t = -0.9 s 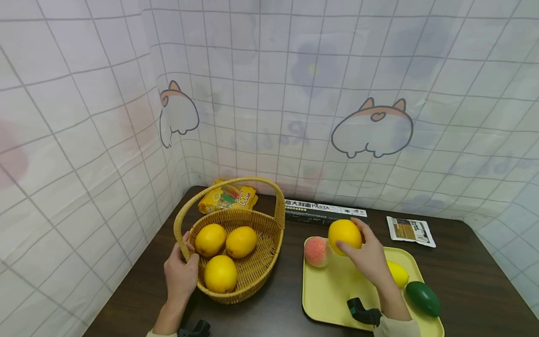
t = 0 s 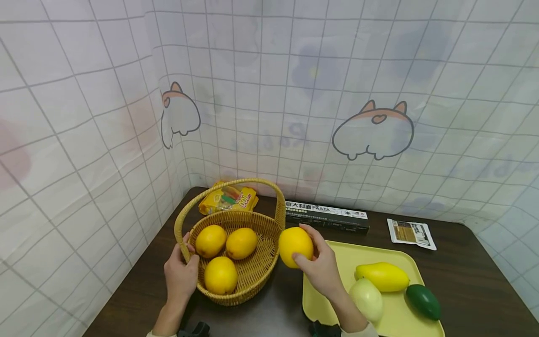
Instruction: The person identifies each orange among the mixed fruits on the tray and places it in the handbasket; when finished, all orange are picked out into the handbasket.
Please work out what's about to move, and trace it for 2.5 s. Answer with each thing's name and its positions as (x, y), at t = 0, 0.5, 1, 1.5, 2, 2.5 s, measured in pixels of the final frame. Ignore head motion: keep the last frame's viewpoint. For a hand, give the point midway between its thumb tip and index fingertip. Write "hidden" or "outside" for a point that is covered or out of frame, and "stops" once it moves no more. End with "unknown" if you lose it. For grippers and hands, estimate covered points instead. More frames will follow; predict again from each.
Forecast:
yellow-skinned orange: (296, 247) (267, 251) (256, 256) (249, 262) stops
right hand: (294, 237) (266, 241) (253, 245) (247, 254) (248, 253) (260, 244)

